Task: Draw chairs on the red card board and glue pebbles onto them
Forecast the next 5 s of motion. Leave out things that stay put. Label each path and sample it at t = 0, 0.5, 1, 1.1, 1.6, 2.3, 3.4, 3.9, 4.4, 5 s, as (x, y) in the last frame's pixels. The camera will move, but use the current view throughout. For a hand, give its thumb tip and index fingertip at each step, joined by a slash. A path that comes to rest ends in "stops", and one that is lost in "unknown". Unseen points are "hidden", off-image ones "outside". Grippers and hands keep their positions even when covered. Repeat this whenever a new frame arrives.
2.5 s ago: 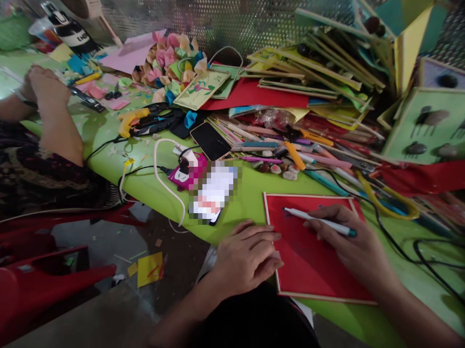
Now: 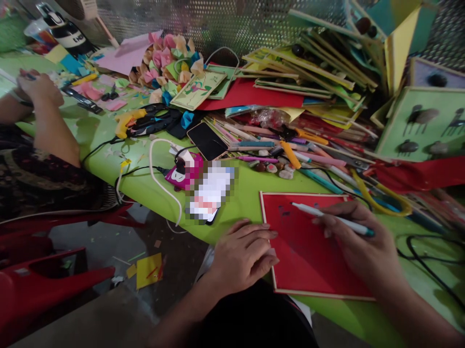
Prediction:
white marker with teal end: (333, 218) (364, 222) (317, 217) (317, 217) (314, 218) (328, 216) outside outside (335, 221) (323, 220)
left hand: (275, 256)/(272, 253) (274, 254)/(275, 250) (274, 254)/(273, 252) (274, 254)/(273, 253) (275, 255)/(270, 254) (274, 254)/(274, 254) (263, 238)/(259, 232) (253, 209)/(257, 200) (259, 231)/(269, 218) (263, 232)/(270, 219)
right hand: (323, 215)/(326, 215) (355, 219)/(355, 215) (309, 214)/(309, 214) (309, 213)/(309, 214) (306, 215)/(307, 215) (318, 214)/(320, 213) outside outside (328, 219)/(326, 217) (314, 216)/(316, 218)

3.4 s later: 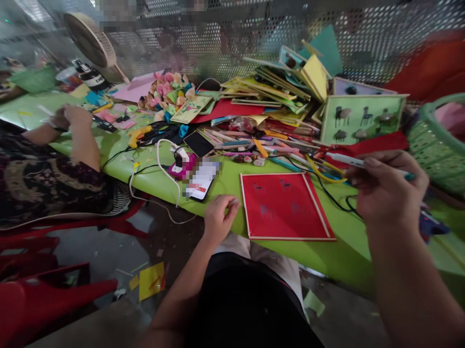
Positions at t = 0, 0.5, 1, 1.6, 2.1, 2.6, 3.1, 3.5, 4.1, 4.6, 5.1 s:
white marker with teal end: (371, 165) (371, 168) (287, 185) (283, 189) (283, 189) (282, 189) (282, 189) (280, 189) (282, 190) (282, 189) (286, 189)
left hand: (238, 202)/(238, 202) (234, 188)/(237, 182) (239, 203)/(246, 194) stops
right hand: (362, 165)/(371, 163) (359, 166)/(367, 164) (280, 183)/(283, 186) (275, 186)/(280, 191) (275, 185)/(279, 191) (274, 185)/(279, 191) (274, 185)/(279, 191) (272, 185)/(279, 191) (274, 186)/(280, 191) (274, 185)/(280, 189) (278, 184)/(283, 190)

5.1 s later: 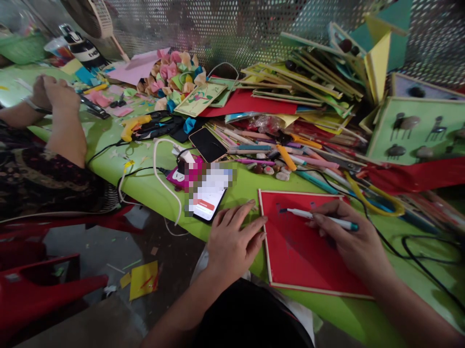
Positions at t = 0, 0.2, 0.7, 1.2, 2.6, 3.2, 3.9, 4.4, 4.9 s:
white marker with teal end: (323, 218) (323, 218) (324, 218) (322, 218) (351, 261) stops
right hand: (313, 212)/(316, 217) (312, 211)/(315, 216) (314, 211)/(317, 216) (313, 212)/(316, 218) (335, 253)/(340, 255) (335, 252)/(341, 257) (333, 252)/(340, 257) stops

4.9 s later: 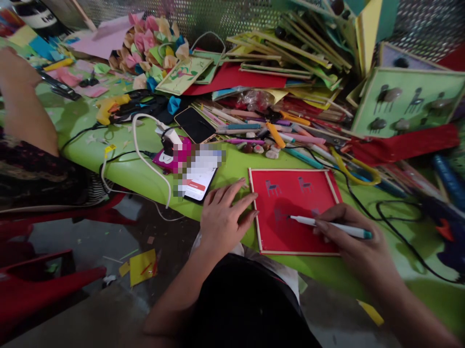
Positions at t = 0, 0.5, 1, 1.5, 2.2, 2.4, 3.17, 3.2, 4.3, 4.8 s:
right hand: (315, 221)/(320, 224) (313, 224)/(318, 227) (314, 221)/(319, 224) (311, 224)/(317, 226) (311, 224)/(316, 227) (309, 224)/(313, 228) stops

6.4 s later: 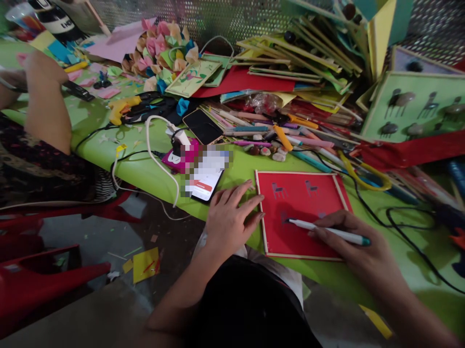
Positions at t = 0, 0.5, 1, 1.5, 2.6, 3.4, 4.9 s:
right hand: (313, 228)/(317, 230) (312, 229)/(317, 230) (313, 232)/(317, 230) (310, 233)/(315, 232) (315, 230)/(321, 232) (322, 228)/(328, 231) (320, 226)/(325, 225)

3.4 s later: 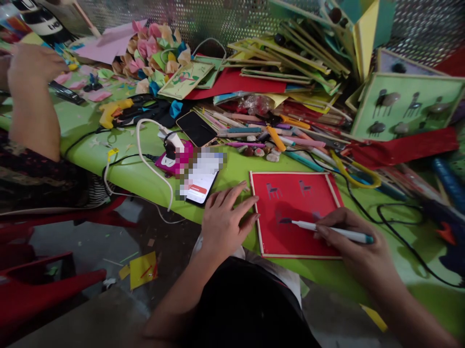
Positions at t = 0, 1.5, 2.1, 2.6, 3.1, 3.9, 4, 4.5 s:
white marker with teal end: (332, 230) (328, 226) (317, 225) stops
right hand: (316, 227)/(323, 230) (314, 225)/(319, 224) (303, 224)/(307, 225) (302, 224)/(307, 225) (303, 223)/(307, 224) stops

